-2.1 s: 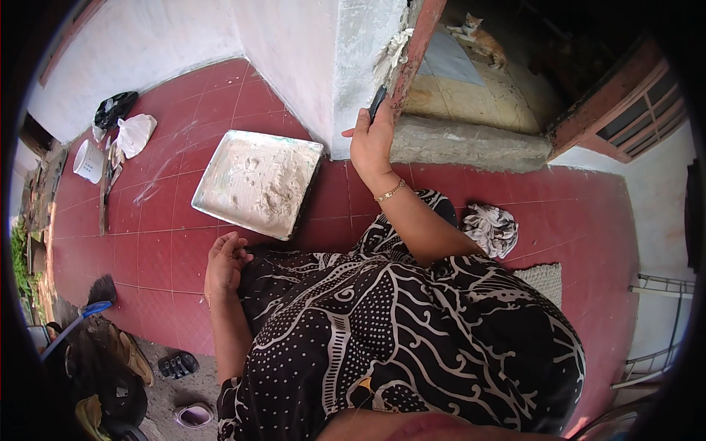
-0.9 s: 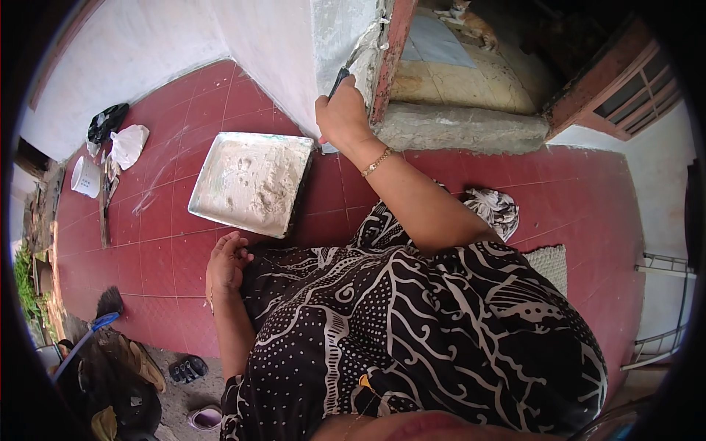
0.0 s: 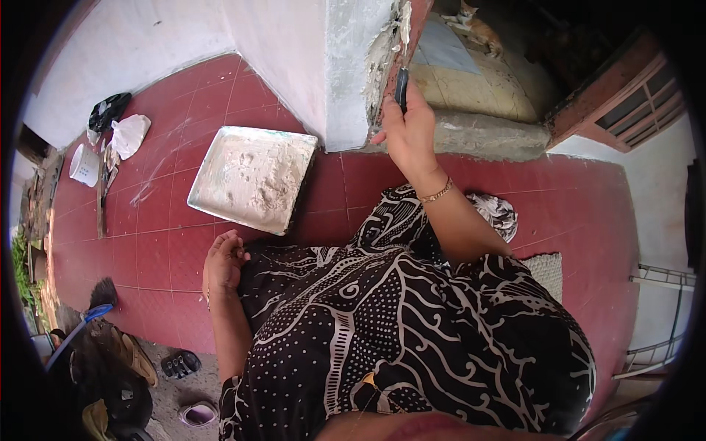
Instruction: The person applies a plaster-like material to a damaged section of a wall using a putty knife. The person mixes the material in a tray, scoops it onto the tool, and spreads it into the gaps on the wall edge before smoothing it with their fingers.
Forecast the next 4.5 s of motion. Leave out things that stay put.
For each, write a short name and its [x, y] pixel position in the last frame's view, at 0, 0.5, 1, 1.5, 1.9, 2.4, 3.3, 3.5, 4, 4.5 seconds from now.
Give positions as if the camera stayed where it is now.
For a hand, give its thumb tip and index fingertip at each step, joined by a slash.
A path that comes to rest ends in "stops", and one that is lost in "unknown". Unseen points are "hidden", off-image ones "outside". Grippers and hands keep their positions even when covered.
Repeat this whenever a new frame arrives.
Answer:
putty knife with dark handle: [404, 66] [379, 67] [374, 80] [396, 101] [381, 83] [398, 78] [396, 102] [396, 98] [386, 74] [372, 67]
right hand: [390, 99]/[392, 78] [361, 95]/[369, 86] [362, 108]/[376, 92] [386, 134]/[385, 118] [370, 107]/[380, 88] [390, 112]/[399, 84] [389, 130]/[385, 129] [391, 124]/[387, 123] [370, 97]/[368, 90] [356, 94]/[363, 79]

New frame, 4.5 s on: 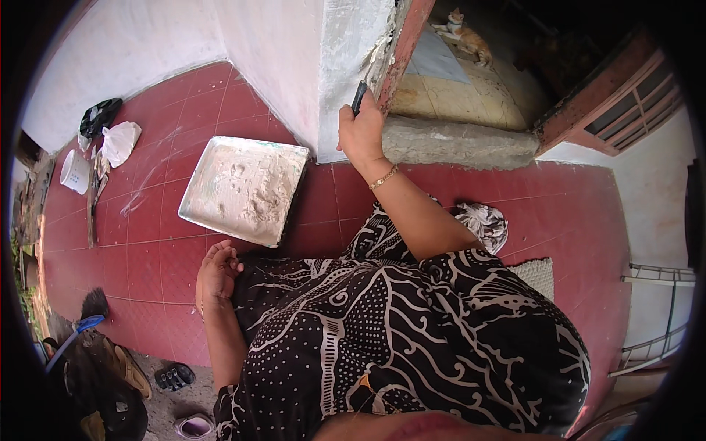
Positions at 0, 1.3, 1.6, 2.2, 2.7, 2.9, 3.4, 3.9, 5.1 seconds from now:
putty knife with dark handle: [364, 79] [369, 135] [381, 110] [381, 120] [361, 116] [358, 126] [377, 141] [363, 132] [390, 145]
right hand: [348, 106]/[355, 91] [366, 158]/[375, 139] [369, 141]/[379, 119] [363, 146]/[378, 125] [353, 136]/[367, 123] [353, 147]/[361, 139] [361, 165]/[374, 157] [358, 151]/[368, 142] [383, 170]/[385, 160]

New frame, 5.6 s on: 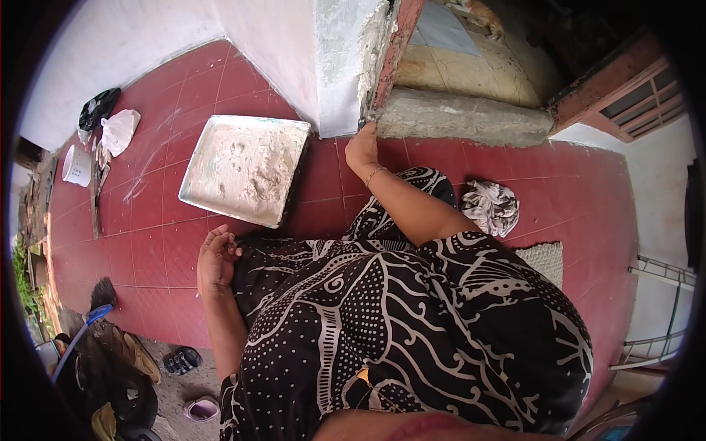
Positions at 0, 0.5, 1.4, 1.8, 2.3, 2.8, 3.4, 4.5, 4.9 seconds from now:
putty knife with dark handle: [363, 114] [362, 137] [435, 9] outside outside outside [384, 37] [416, 34] outside
right hand: [358, 135]/[366, 124] [356, 156]/[363, 149] [424, 31]/[428, 23] outside outside [381, 18]/[393, 4] [380, 57]/[391, 40] [414, 50]/[420, 36] outside

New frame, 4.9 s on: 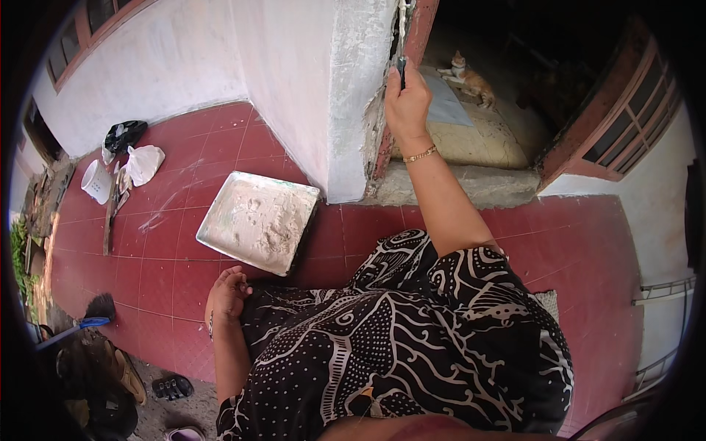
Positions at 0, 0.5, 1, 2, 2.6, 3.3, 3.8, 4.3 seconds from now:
putty knife with dark handle: [402, 53] [381, 120] [414, 108] [400, 147] [401, 114] [380, 148] [387, 116] [393, 132]
right hand: [393, 70]/[401, 59] [376, 138]/[386, 121] [413, 125]/[410, 111] [401, 157]/[399, 168] [395, 123]/[397, 128] [377, 162]/[386, 148] [385, 129]/[397, 113] [393, 151]/[403, 133]

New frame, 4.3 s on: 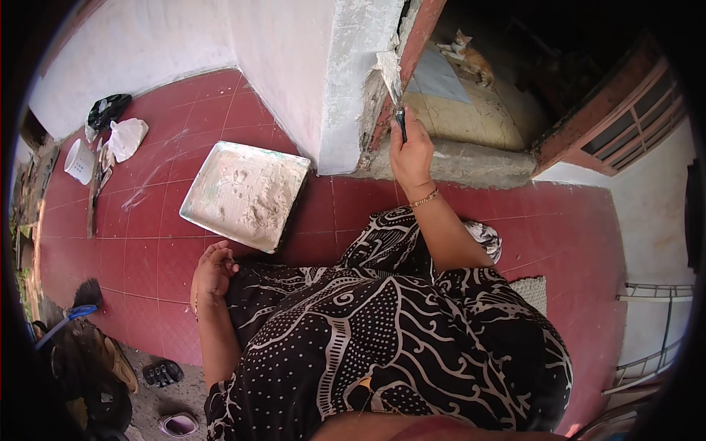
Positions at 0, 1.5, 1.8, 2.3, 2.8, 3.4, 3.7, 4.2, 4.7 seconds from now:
putty knife with dark handle: [397, 103] [368, 160] [335, 165] [312, 168] [318, 162] [311, 175] [304, 177] [280, 165] [267, 175]
left hand: [226, 246]/[226, 238] [180, 270]/[179, 267] [214, 399]/[208, 402] [292, 430]/[284, 432] [280, 417]/[284, 425] [269, 422]/[272, 429] [260, 412]/[262, 420] [205, 240]/[202, 245] [229, 228]/[232, 223]
right hand: [396, 122]/[407, 104] [372, 181]/[379, 165] [342, 183]/[343, 167] [322, 183]/[320, 166] [326, 177]/[323, 162] [322, 188]/[318, 173] [314, 185]/[312, 173] [295, 162]/[294, 161] [277, 171]/[281, 172]

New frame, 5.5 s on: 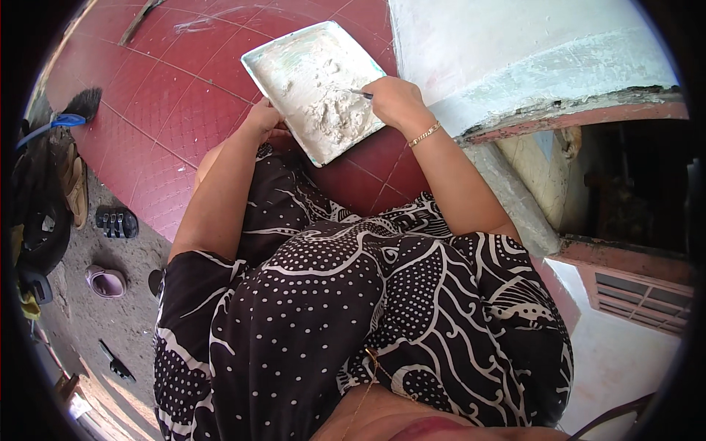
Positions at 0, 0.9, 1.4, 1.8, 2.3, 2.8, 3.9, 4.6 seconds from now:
putty knife with dark handle: [357, 93] [324, 118] [359, 113] [377, 100] [350, 105] [350, 65] [327, 64] [354, 109]
square tray of plaster: [319, 92] [329, 89] stops
right hand: [377, 98]/[369, 99] [331, 115]/[341, 118] [371, 118]/[374, 122] [378, 102]/[383, 107] [358, 106]/[362, 113] [361, 55]/[363, 58] [339, 58]/[342, 59] [367, 111]/[375, 112]

